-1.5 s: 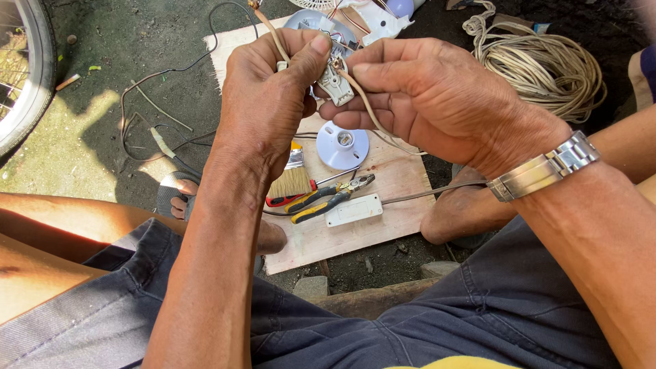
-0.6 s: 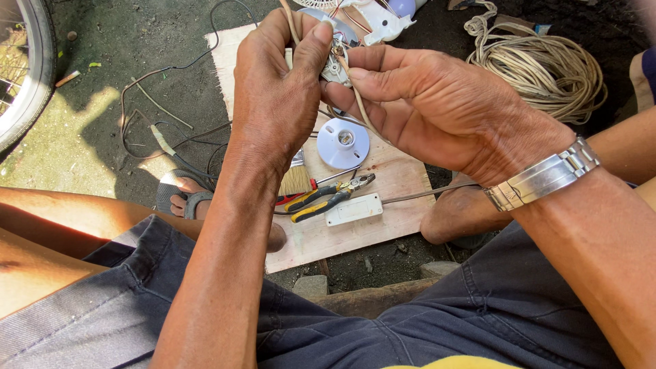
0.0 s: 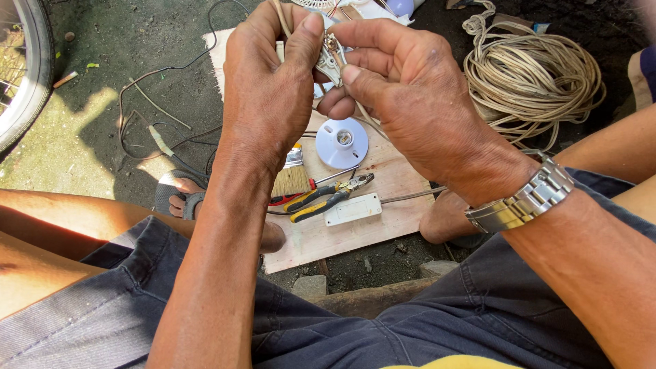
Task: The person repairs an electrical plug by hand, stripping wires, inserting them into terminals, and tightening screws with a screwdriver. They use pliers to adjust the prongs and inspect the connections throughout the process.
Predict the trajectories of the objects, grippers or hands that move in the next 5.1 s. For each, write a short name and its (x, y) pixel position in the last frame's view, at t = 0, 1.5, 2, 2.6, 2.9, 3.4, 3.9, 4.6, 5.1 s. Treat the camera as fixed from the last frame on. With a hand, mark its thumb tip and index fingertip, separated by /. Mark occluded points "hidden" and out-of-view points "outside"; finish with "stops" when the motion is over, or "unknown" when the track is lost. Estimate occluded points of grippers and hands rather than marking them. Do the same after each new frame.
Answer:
open white plug body with prongs: (329, 62) (333, 60) (334, 53) (336, 57) (340, 55) (358, 42) (363, 39) (363, 46) (361, 52)
beige two-strand electrical cord: (359, 105) (360, 99) (332, 102) (336, 100) (337, 99) (328, 98) (335, 120) (345, 109) (373, 102)
left hand: (319, 15)/(320, 40) (320, 17)/(321, 37) (319, 27)/(328, 45) (328, 38)/(330, 42) (328, 39)/(331, 41) (301, 27)/(328, 35) (335, 45)/(335, 45) (350, 50)/(349, 56) (343, 56)/(344, 72)
right hand: (345, 70)/(328, 35) (348, 45)/(329, 41) (346, 42)/(336, 30) (345, 47)/(334, 35) (347, 47)/(337, 33) (373, 27)/(351, 9) (379, 32)/(366, 13) (378, 40)/(363, 18) (378, 48)/(367, 26)

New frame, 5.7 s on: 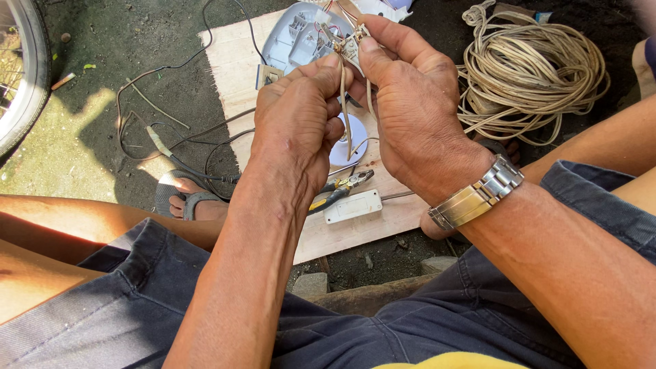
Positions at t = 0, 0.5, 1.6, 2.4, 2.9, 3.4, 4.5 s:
open white plug body with prongs: (353, 48) (352, 50) (349, 54) (346, 56) (340, 48) (340, 45) (343, 60)
beige two-strand electrical cord: (345, 115) (365, 105) (354, 108) (349, 108) (356, 106) (370, 113) hidden
left hand: (337, 64)/(354, 69) (337, 59)/(343, 73) (334, 64)/(334, 79) (333, 67)/(337, 81) (327, 63)/(325, 60) (323, 58)/(324, 49) (323, 47)/(318, 51)
right hand: (366, 45)/(357, 20) (362, 50)/(356, 26) (359, 53)/(349, 30) (357, 62)/(348, 38) (362, 46)/(343, 33) (343, 50)/(336, 22) (330, 68)/(340, 40)

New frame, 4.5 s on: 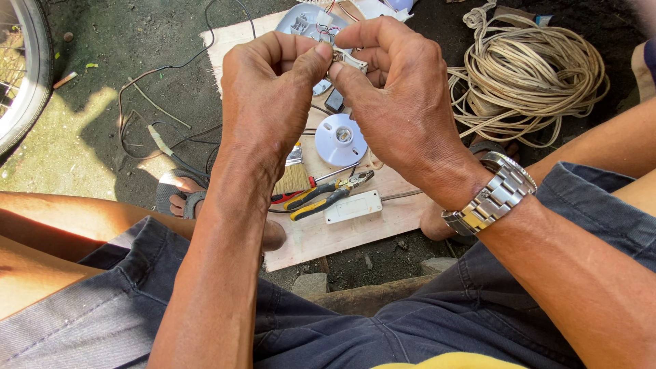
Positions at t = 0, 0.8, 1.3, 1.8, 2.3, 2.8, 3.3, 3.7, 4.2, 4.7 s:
beige two-strand electrical cord: hidden (368, 152) (368, 150) (369, 155) (387, 148) (390, 137) (385, 131) (392, 136) (397, 134) (397, 133)
left hand: (326, 48)/(322, 53) (325, 50)/(327, 63) (312, 47)/(314, 82) (315, 45)/(321, 64) (316, 47)/(320, 69) (317, 43)/(328, 72) (323, 49)/(327, 67) (312, 38)/(327, 70) (318, 45)/(329, 62) (312, 43)/(323, 63)
right hand: (333, 69)/(343, 41) (341, 65)/(339, 53) (347, 62)/(344, 49) (347, 60)/(343, 47) (349, 56)/(344, 44) (351, 49)/(347, 36) (356, 54)/(348, 39) (349, 49)/(341, 37) (349, 55)/(350, 51) (350, 55)/(349, 49)

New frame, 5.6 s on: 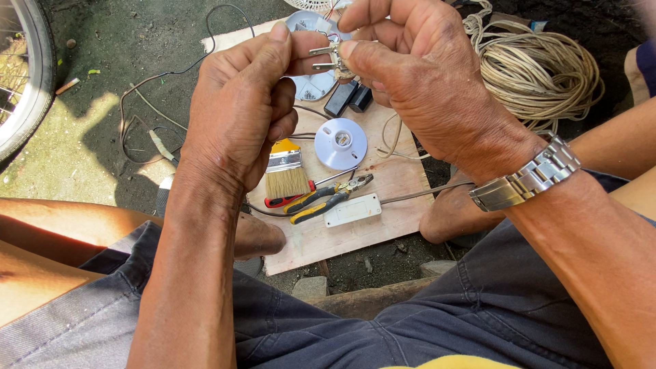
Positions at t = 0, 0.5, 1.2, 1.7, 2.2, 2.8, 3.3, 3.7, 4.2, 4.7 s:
open white plug body with prongs: (341, 59) (357, 49) (351, 46) (364, 67) (359, 72) (354, 63) (347, 68) (347, 67) stops
cream plug cover: hidden hidden hidden (295, 133) (315, 77) (341, 73) (333, 75) (341, 72) (345, 67) (349, 66)
beige two-strand electrical cord: (396, 133) (396, 129) (392, 134) (381, 155) (377, 146) (373, 129) (368, 120) (366, 118) stops
left hand: (282, 26)/(322, 50) (348, 67)/(321, 53) (348, 70)/(321, 71) (293, 96)/(300, 102) (323, 69)/(312, 42) (329, 68)/(326, 53) (314, 67)/(323, 55) (321, 59)/(331, 50) (323, 53)/(329, 62) (330, 52)/(333, 57)
right hand: (347, 50)/(344, 32) (364, 40)/(357, 32) (361, 41)/(358, 34) (369, 61)/(366, 53) (364, 65)/(362, 56) (362, 67)/(355, 53) (357, 67)/(349, 51) (359, 64)/(347, 48) (359, 65)/(348, 46) (357, 69)/(346, 52)

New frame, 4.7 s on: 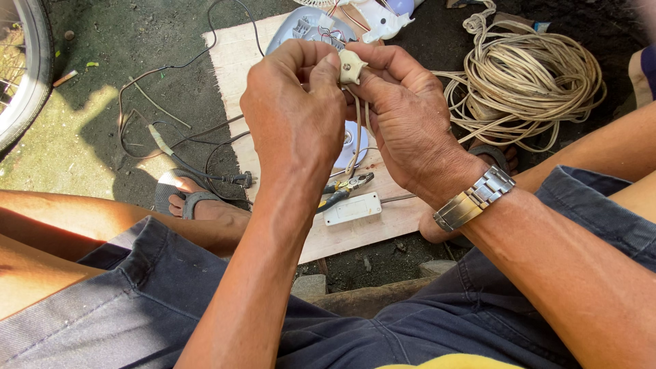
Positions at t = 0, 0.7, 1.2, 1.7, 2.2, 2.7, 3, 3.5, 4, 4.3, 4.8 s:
open white plug body with prongs: (352, 66) (344, 68) (342, 73) (343, 71) (339, 77) (339, 84) (339, 86) (337, 80) (337, 81) (333, 86) (330, 89)
cream plug cover: (350, 67) (340, 68) (338, 74) (339, 71) (329, 70) (323, 72) (323, 72) (321, 71) (324, 71) hidden hidden
beige two-strand electrical cord: (362, 117) (360, 118) (360, 118) (360, 115) (341, 122) stops
left hand: (331, 52)/(333, 57) (353, 67)/(331, 79) (351, 77)/(329, 75) (354, 80)/(331, 70) (330, 74)/(319, 65) (328, 78)/(322, 80) (329, 76)/(321, 82) (326, 72)/(324, 82) (324, 71)/(328, 88) (320, 71)/(329, 91) (317, 68)/(330, 93)
right hand: (357, 70)/(346, 52) (353, 77)/(345, 54) (365, 81)/(342, 55) (376, 71)/(347, 48) (345, 104)/(336, 51) (355, 95)/(334, 56) (352, 95)/(350, 75) (348, 83)/(346, 66) (346, 81)/(341, 60) (345, 86)/(339, 64) (345, 84)/(337, 72)

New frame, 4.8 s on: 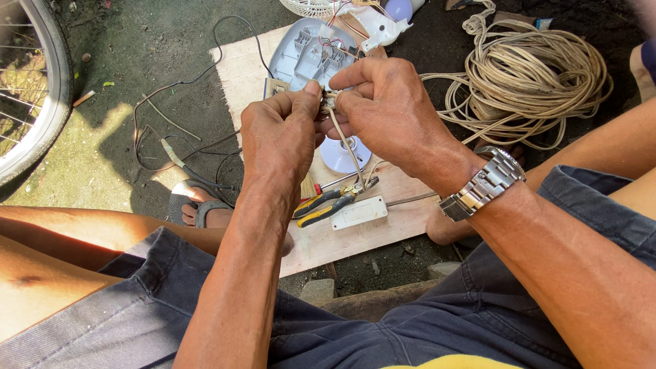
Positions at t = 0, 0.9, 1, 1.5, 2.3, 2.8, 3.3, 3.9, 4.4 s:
open white plug body with prongs: (328, 100) (334, 95) (333, 95) (328, 95) (333, 97) (336, 98) (335, 90) (336, 90) (354, 79)
beige two-strand electrical cord: (340, 133) (341, 134) (342, 135) (338, 135) (348, 133) (347, 133) (342, 131) (344, 132) (364, 121)
left hand: (315, 81)/(328, 104) (323, 82)/(325, 99) (322, 79)/(328, 98) (319, 79)/(319, 98) (318, 75)/(318, 94) (322, 75)/(320, 91) (328, 71)/(308, 80) (319, 58)/(318, 44) (306, 48)/(327, 53)
right hand: (342, 95)/(335, 84) (339, 90)/(331, 79) (340, 92)/(331, 79) (339, 94)/(340, 74) (344, 93)/(335, 92) (344, 92)/(336, 89) (343, 85)/(330, 78) (347, 93)/(337, 76) (373, 85)/(360, 65)

